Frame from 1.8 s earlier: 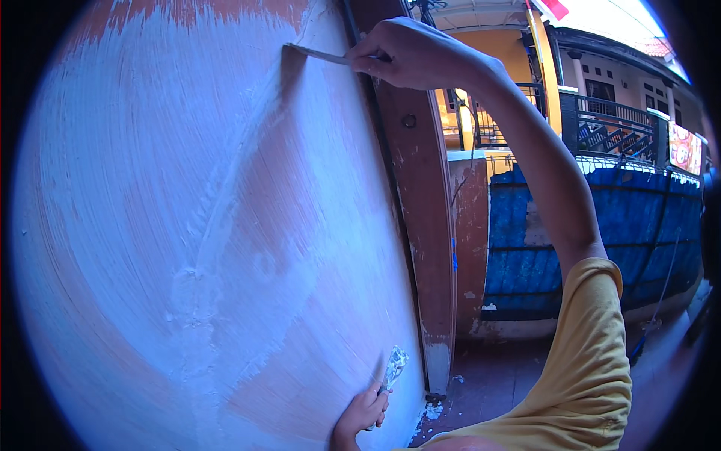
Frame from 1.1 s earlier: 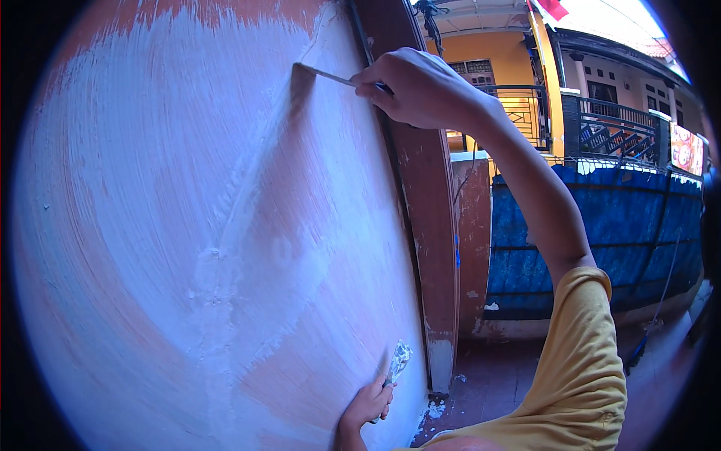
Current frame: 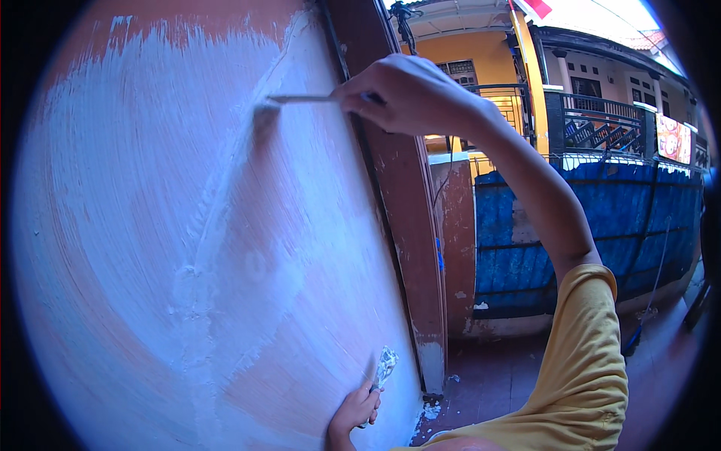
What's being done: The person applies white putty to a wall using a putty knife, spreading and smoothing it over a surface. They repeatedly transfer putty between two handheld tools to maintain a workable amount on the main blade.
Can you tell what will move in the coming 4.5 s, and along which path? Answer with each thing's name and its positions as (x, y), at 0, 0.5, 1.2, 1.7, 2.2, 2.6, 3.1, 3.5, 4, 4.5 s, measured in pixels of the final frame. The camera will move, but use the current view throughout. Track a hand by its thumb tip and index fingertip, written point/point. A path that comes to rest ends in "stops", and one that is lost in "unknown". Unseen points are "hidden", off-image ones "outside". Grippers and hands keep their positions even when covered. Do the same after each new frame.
wide putty knife with black handle: (323, 99) (305, 105) (293, 178) (279, 178) (282, 168) (302, 138) (283, 155) (283, 158) (287, 146) (304, 121)
right hand: (352, 93)/(344, 88) (336, 116)/(330, 110) (325, 211)/(308, 181) (308, 200)/(290, 176) (307, 188)/(287, 163) (326, 159)/(313, 135) (306, 173)/(289, 154) (311, 170)/(293, 157) (311, 168)/(297, 148) (323, 148)/(312, 125)

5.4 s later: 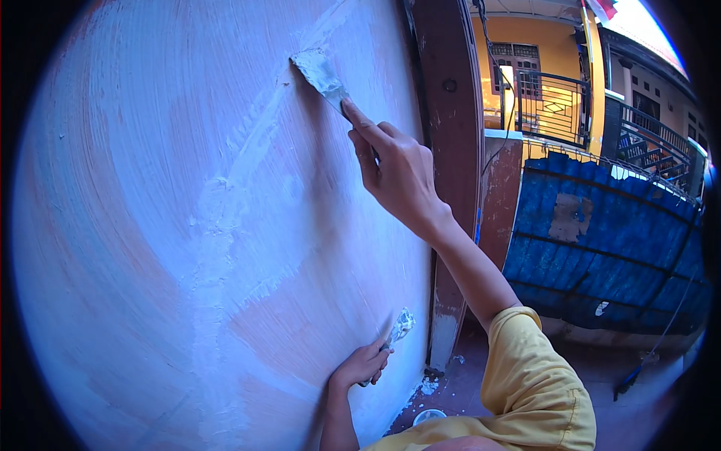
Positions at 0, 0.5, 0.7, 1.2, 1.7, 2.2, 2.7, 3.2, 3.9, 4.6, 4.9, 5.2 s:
wide putty knife with black handle: (338, 99) (322, 153) (390, 51) (344, 79) (354, 77) (342, 129) (339, 131) (355, 89) (371, 74) (365, 111) (341, 108) (364, 79)
right hand: (358, 135)/(350, 101) (362, 194)/(343, 158) (415, 72)/(405, 60) (378, 95)/(381, 96) (384, 102)/(372, 82) (364, 161)/(353, 130) (360, 163)/(346, 130) (389, 106)/(379, 88) (404, 95)/(397, 86) (381, 139)/(374, 109) (363, 137)/(350, 109) (380, 108)/(371, 79)

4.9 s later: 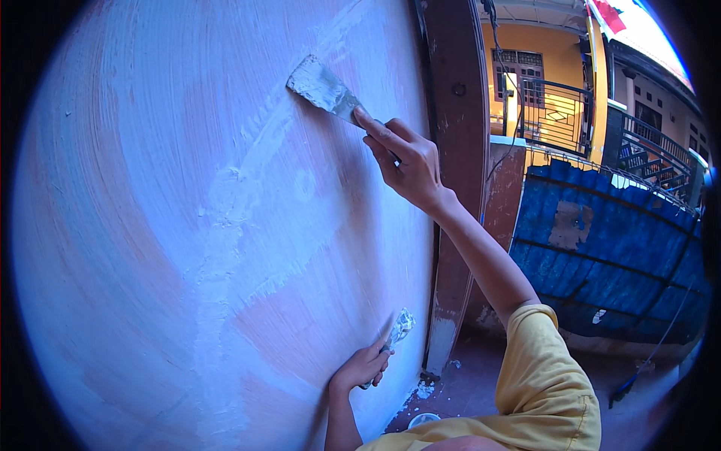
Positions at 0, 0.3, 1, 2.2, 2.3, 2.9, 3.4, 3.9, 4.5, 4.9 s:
wide putty knife with black handle: (347, 108) (371, 81) (394, 63) (382, 65) (365, 87) (372, 69) (382, 52) (377, 58) (402, 42) (364, 129)
narrow putty-caked knife with gray-green handle: (390, 344) (390, 344) (390, 344) (392, 343) (392, 344) (375, 358) (378, 359) (377, 360) (379, 359) (382, 358)
left hand: (388, 352)/(391, 352) (387, 351)/(391, 353) (388, 352)/(392, 354) (392, 347)/(395, 351) (393, 347)/(396, 351) (376, 362)/(380, 364) (376, 363)/(382, 366) (376, 362)/(382, 364) stops
right hand: (368, 138)/(357, 110) (386, 111)/(378, 82) (428, 91)/(411, 70) (420, 81)/(407, 71) (406, 114)/(394, 104) (403, 77)/(394, 72) (419, 55)/(416, 59) (414, 71)/(399, 67) (427, 57)/(411, 52) (408, 139)/(395, 125)

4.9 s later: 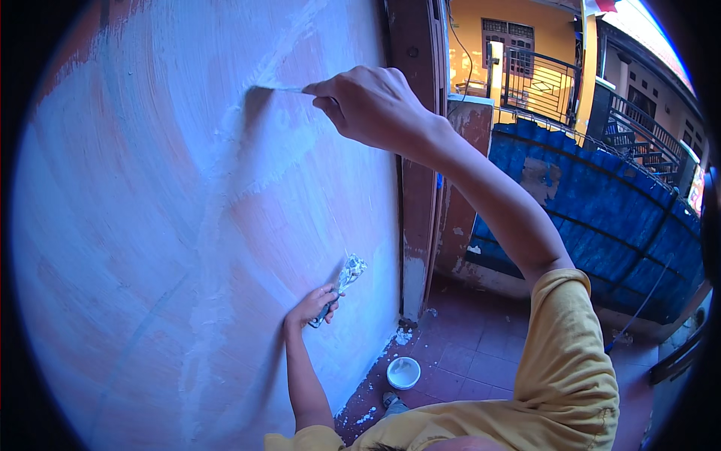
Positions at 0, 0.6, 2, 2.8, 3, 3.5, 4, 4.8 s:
wide putty knife with black handle: (299, 90) (306, 74) (401, 270) (398, 280) (392, 280) (384, 284) (383, 287) (363, 242)
narrow putty-caked knife with gray-green handle: (339, 289) (342, 286) (341, 279) (340, 285) (340, 286) (340, 289) (339, 290) (331, 302)
right hand: (329, 94)/(323, 85) (328, 85)/(321, 74) (417, 289)/(408, 264) (409, 297)/(403, 273) (406, 299)/(399, 275) (400, 302)/(389, 278) (397, 302)/(387, 279) (374, 245)/(364, 237)

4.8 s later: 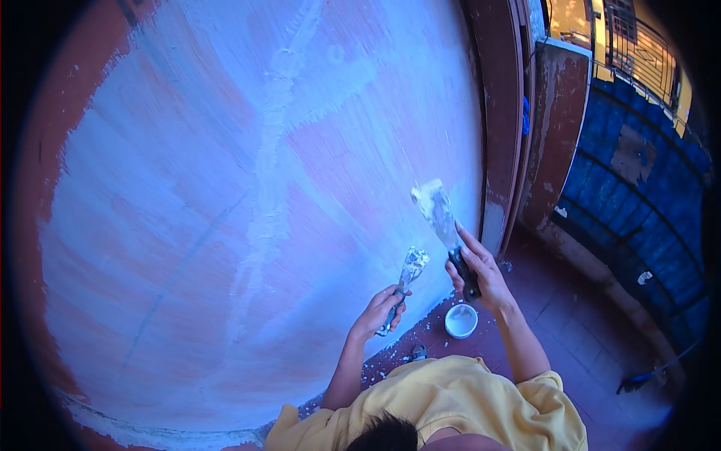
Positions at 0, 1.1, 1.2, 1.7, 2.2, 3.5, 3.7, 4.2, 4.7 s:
wide putty knife with black handle: (448, 235) (334, 70) (333, 68) (309, 74) (334, 40) (334, 27) (346, 55) (342, 62) (340, 28)
narrow putty-caked knife with gray-green handle: (401, 290) (369, 291) (368, 291) (366, 292) (370, 291) (373, 289) stops
left hand: (401, 291)/(410, 292) (364, 298)/(375, 298) (365, 298)/(376, 297) (364, 297)/(375, 297) (367, 296)/(378, 297) (370, 294)/(380, 296) stops
right hand: (461, 246)/(451, 224) (358, 112)/(344, 70) (360, 111)/(342, 70) (336, 114)/(314, 72) (363, 81)/(340, 48) (376, 71)/(343, 32) (377, 95)/(356, 59) (380, 94)/(352, 61) (378, 63)/(353, 33)

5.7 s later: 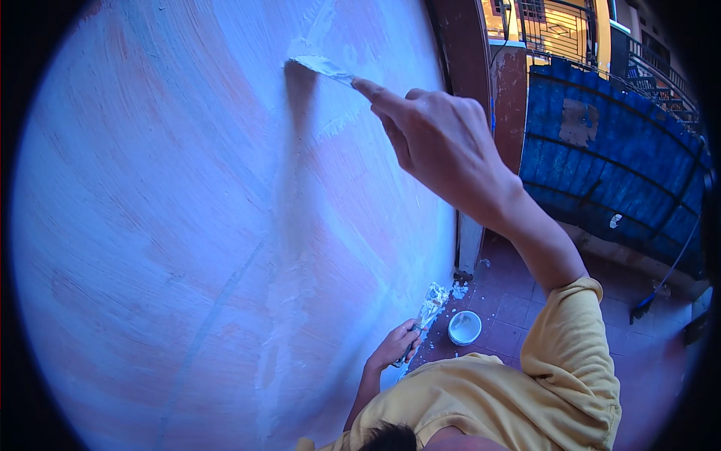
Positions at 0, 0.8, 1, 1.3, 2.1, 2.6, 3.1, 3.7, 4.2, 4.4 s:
wide putty knife with black handle: (347, 79) (362, 83) (357, 87) (355, 115) (347, 95) (338, 112) (347, 86) (380, 43) (332, 99) (348, 97)
right hand: (397, 114)/(370, 81) (391, 107)/(371, 80) (384, 110)/(366, 83) (391, 136)/(363, 110) (366, 128)/(355, 91) (371, 145)/(353, 110) (377, 124)/(361, 89) (416, 53)/(400, 45) (365, 137)/(356, 109) (383, 122)/(370, 108)

